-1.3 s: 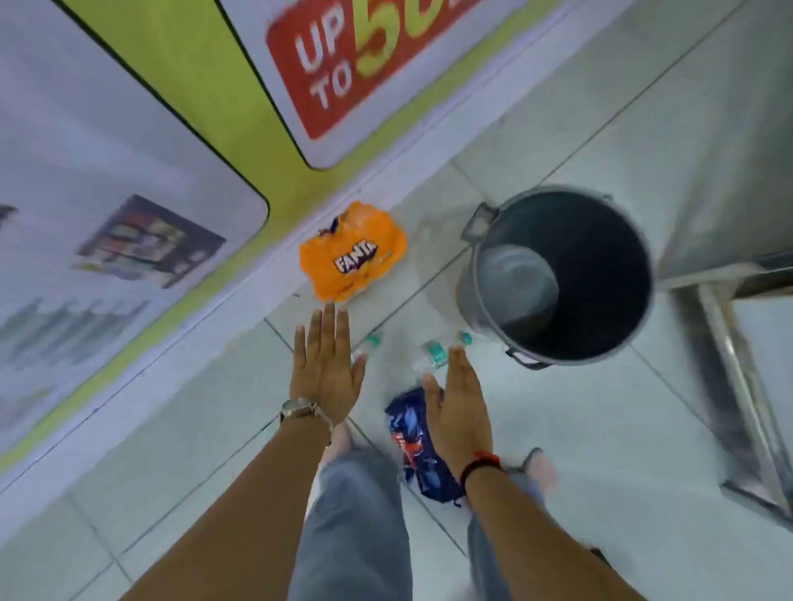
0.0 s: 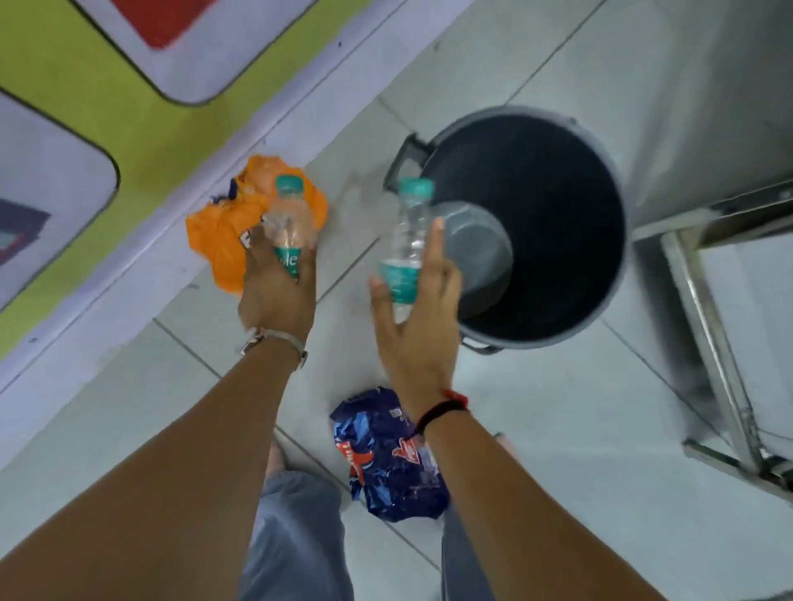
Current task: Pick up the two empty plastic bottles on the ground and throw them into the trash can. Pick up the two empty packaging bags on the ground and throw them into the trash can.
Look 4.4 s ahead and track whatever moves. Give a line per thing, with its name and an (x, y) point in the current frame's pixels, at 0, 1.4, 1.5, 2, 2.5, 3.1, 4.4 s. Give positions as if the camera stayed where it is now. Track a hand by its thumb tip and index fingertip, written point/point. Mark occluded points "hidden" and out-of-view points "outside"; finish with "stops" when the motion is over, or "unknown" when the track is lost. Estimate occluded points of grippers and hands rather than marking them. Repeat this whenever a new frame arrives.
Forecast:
dark blue Thums Up wrapper: (388, 455) (381, 452) (377, 441) (290, 321) (248, 210) (251, 212) (595, 197)
orange Fanta wrapper: (249, 223) (249, 223) (249, 223) (249, 223) (249, 223) (245, 172) (653, 171)
left hand: (307, 226)/(257, 205) (325, 385)/(303, 343) (327, 396)/(309, 346) (242, 333)/(240, 329) (208, 240)/(172, 239) (249, 276)/(255, 231) (482, 230)/(536, 167)
right hand: (391, 263)/(458, 206) (408, 427)/(419, 406) (405, 416)/(405, 402) (295, 326)/(313, 277) (303, 235)/(284, 207) (305, 228)/(284, 207) (586, 327)/(573, 254)

